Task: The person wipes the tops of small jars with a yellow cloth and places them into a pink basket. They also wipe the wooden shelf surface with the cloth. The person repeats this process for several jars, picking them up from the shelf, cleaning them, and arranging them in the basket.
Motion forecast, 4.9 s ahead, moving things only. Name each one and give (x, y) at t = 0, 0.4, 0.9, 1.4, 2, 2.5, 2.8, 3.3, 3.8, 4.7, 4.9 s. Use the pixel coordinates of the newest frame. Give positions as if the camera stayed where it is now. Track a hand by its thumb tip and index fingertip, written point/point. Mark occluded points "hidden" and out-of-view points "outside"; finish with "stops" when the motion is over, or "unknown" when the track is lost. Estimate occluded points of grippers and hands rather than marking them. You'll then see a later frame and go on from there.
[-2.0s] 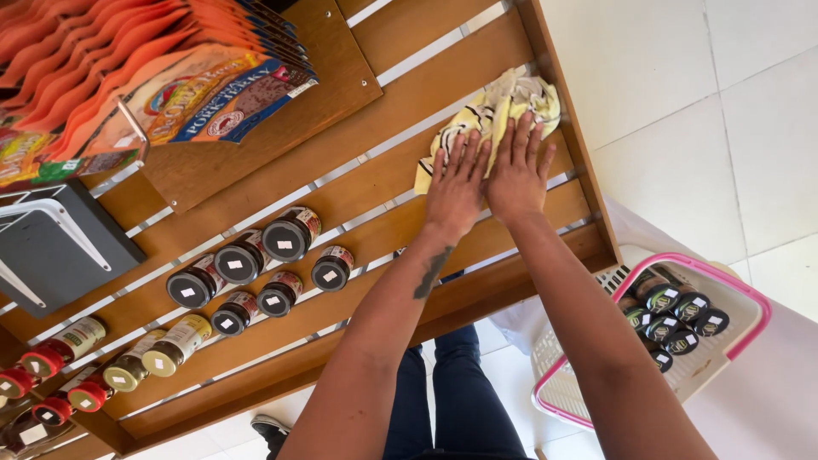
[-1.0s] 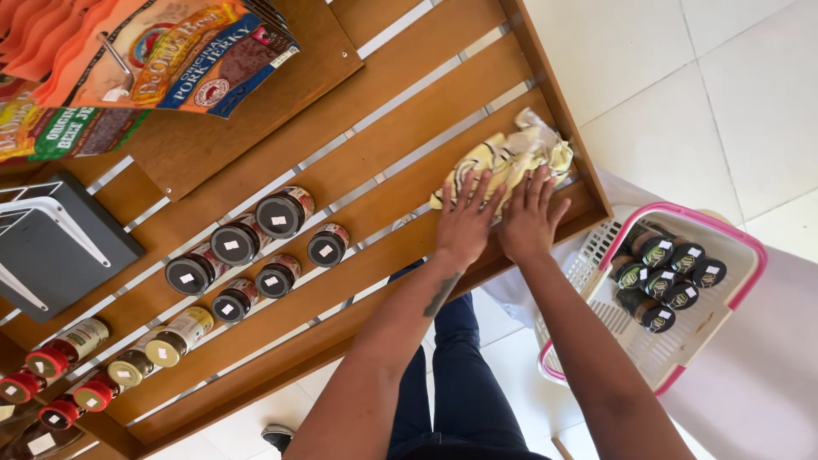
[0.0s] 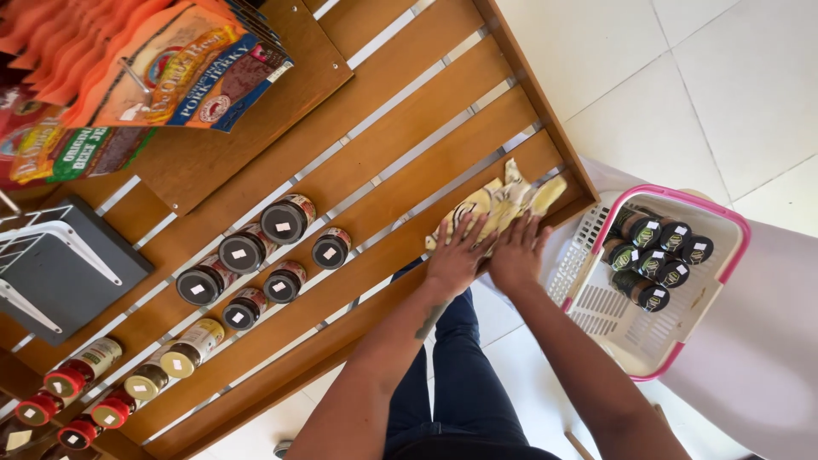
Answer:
yellow striped cloth: (498, 204) (424, 256) (450, 292) (609, 348) (707, 318) (691, 310) (760, 356) outside outside outside outside
black-lidded honey jar: (648, 295) (648, 295) (648, 295) (648, 295) (648, 295) (664, 294) (710, 343) (769, 432) outside outside outside
left hand: (482, 259)/(496, 235) (415, 303)/(425, 283) (462, 315)/(446, 276) (595, 319)/(592, 305) (648, 287)/(646, 267) (665, 308)/(673, 277) (718, 373)/(725, 326) outside/(765, 402) outside outside outside
right hand: (498, 244)/(513, 224) (428, 297)/(435, 271) (473, 285)/(472, 276) (639, 355)/(633, 354) (725, 323)/(728, 318) (689, 320)/(690, 311) (758, 366)/(755, 349) outside outside outside outside

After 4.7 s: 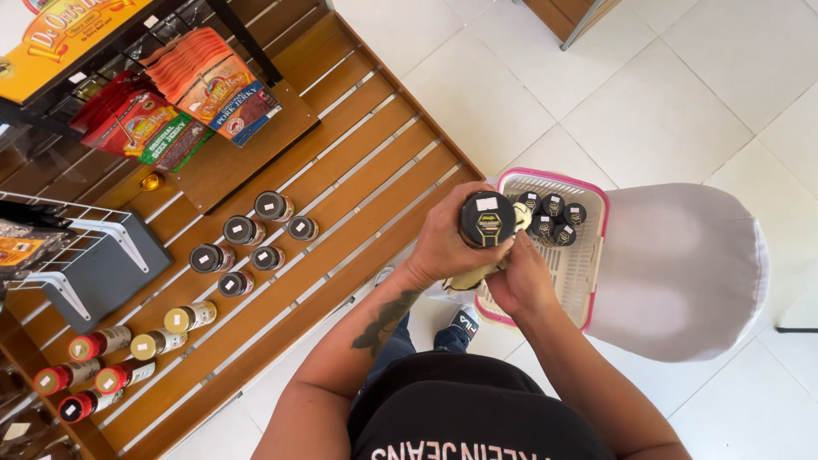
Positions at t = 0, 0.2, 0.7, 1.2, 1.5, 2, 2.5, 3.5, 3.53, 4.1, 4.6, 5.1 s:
yellow striped cloth: (492, 256) (508, 213) (393, 177) (270, 270) (258, 262) (266, 264) (239, 184) (245, 136) (243, 139) (266, 246) (281, 146) (305, 152)
black-lidded honey jar: (486, 220) (474, 219) (395, 213) (308, 201) (285, 186) (298, 183) (304, 172) (284, 187) (285, 189) (305, 184) (284, 174) (293, 180)
left hand: (511, 245)/(492, 191) (493, 243)/(470, 188) (384, 247)/(357, 184) (239, 248)/(208, 173) (204, 228)/(150, 154) (238, 210)/(173, 146) (258, 184)/(189, 130) (218, 209)/(154, 149) (219, 211)/(155, 150) (241, 202)/(190, 145) (233, 175)/(139, 117) (244, 194)/(193, 136)
right hand: (513, 228)/(493, 221) (511, 232)/(494, 212) (383, 199)/(390, 191) (286, 188)/(276, 174) (267, 190)/(255, 179) (281, 173)/(266, 167) (297, 173)/(280, 172) (252, 185)/(227, 164) (249, 186)/(225, 164) (247, 186)/(229, 165) (248, 187)/(232, 169) (273, 184)/(264, 168)

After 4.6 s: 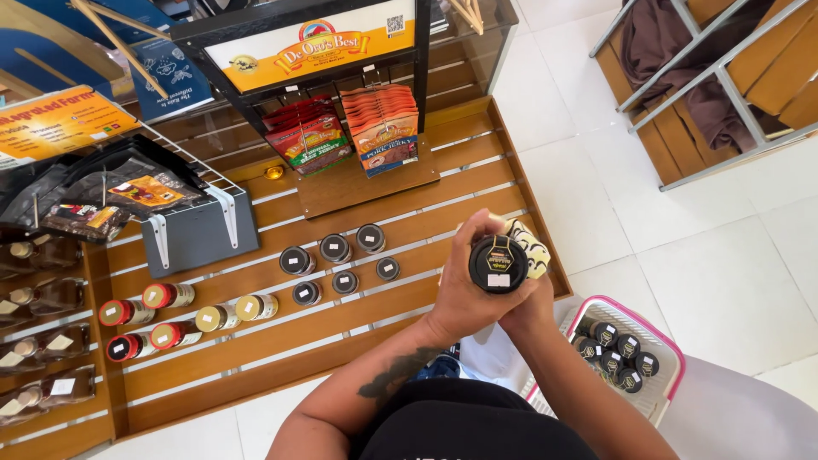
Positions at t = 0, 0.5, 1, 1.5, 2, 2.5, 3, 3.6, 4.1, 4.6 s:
yellow striped cloth: (529, 250) (528, 255) (502, 257) (499, 239) (509, 242) (516, 228) (512, 209) (511, 200) (513, 211) (517, 239)
black-lidded honey jar: (497, 264) (490, 265) (479, 276) (486, 261) (486, 236) (500, 217) (497, 203) (489, 192) (489, 192) (491, 207)
left hand: (534, 281)/(486, 208) (523, 295)/(493, 228) (491, 295)/(488, 245) (495, 272)/(494, 225) (506, 244)/(488, 197) (512, 219)/(498, 179) (501, 203)/(492, 172) (500, 189)/(483, 166) (501, 191)/(484, 166) (509, 215)/(498, 213)
right hand: (477, 270)/(469, 249) (484, 269)/(479, 251) (485, 270)/(482, 257) (494, 247)/(493, 237) (499, 243)/(498, 234) (515, 220)/(515, 214) (513, 207)/(515, 203) (511, 202)/(515, 196) (523, 213)/(526, 206) (527, 237)/(521, 235)

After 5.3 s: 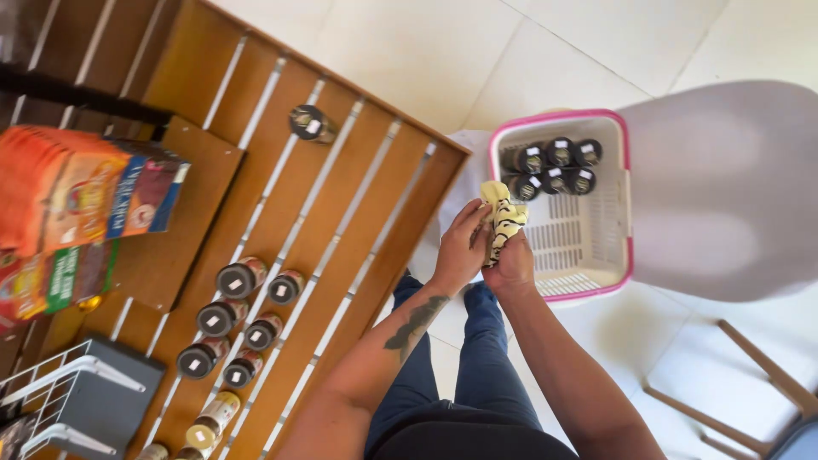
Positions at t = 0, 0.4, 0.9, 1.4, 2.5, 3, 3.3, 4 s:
yellow striped cloth: (502, 220) (548, 217) (551, 209) (569, 169) (260, 442) outside outside outside
black-lidded honey jar: (525, 188) (525, 188) (515, 180) (553, 193) outside outside outside outside
left hand: (488, 226)/(491, 207) (531, 198)/(520, 169) (522, 195)/(505, 165) (561, 217)/(554, 162) outside outside outside outside
right hand: (515, 218)/(503, 211) (560, 215)/(552, 207) (566, 206)/(558, 194) (540, 192)/(535, 188) outside/(244, 410) outside outside outside

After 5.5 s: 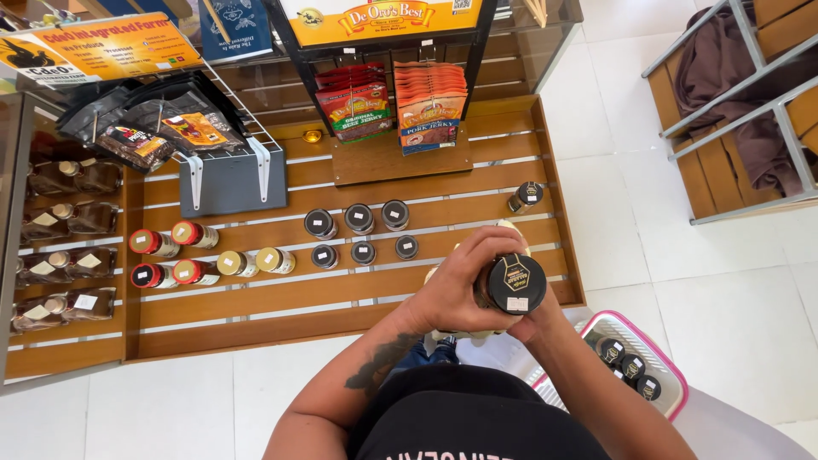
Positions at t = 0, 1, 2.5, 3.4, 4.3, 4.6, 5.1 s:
yellow striped cloth: (509, 233) (534, 240) (512, 255) (480, 239) (481, 251) (491, 257) (520, 319)
black-lidded honey jar: (513, 285) (490, 249) (498, 227) (471, 201) (473, 206) (478, 213) (478, 213)
left hand: (522, 315)/(525, 252) (504, 276)/(489, 217) (510, 239)/(496, 200) (481, 209)/(465, 184) (480, 218)/(457, 201) (489, 252)/(485, 244) (540, 332)/(540, 323)
right hand: (540, 243)/(514, 245) (511, 267)/(497, 250) (511, 247)/(511, 241) (479, 233)/(481, 230) (490, 244)/(488, 243) (506, 245)/(482, 253) (561, 323)/(537, 315)

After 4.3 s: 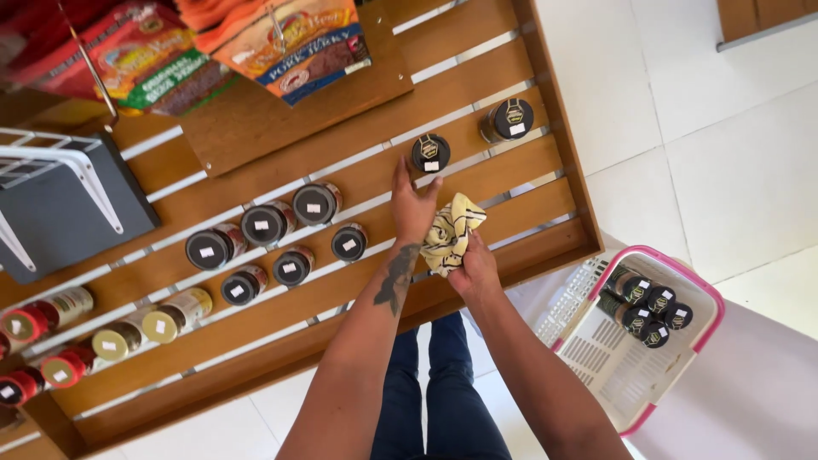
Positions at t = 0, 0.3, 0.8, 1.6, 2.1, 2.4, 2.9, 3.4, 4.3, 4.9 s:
yellow striped cloth: (451, 234) (465, 254) (517, 336) (636, 353) (669, 345) (739, 405) (600, 426) outside outside outside
black-lidded honey jar: (635, 319) (635, 319) (635, 319) (605, 305) (635, 337) (719, 411) outside outside hidden hidden
left hand: (441, 180)/(402, 156) (461, 246)/(453, 227) (545, 342)/(544, 320) (602, 323)/(608, 292) (625, 354)/(644, 322) (710, 429)/(733, 386) outside outside unknown
right hand: (462, 223)/(460, 217) (484, 246)/(452, 246) (574, 342)/(539, 328) (640, 356)/(638, 348) (648, 364)/(659, 350) (721, 429)/(691, 401) (729, 456)/(749, 413) outside outside outside

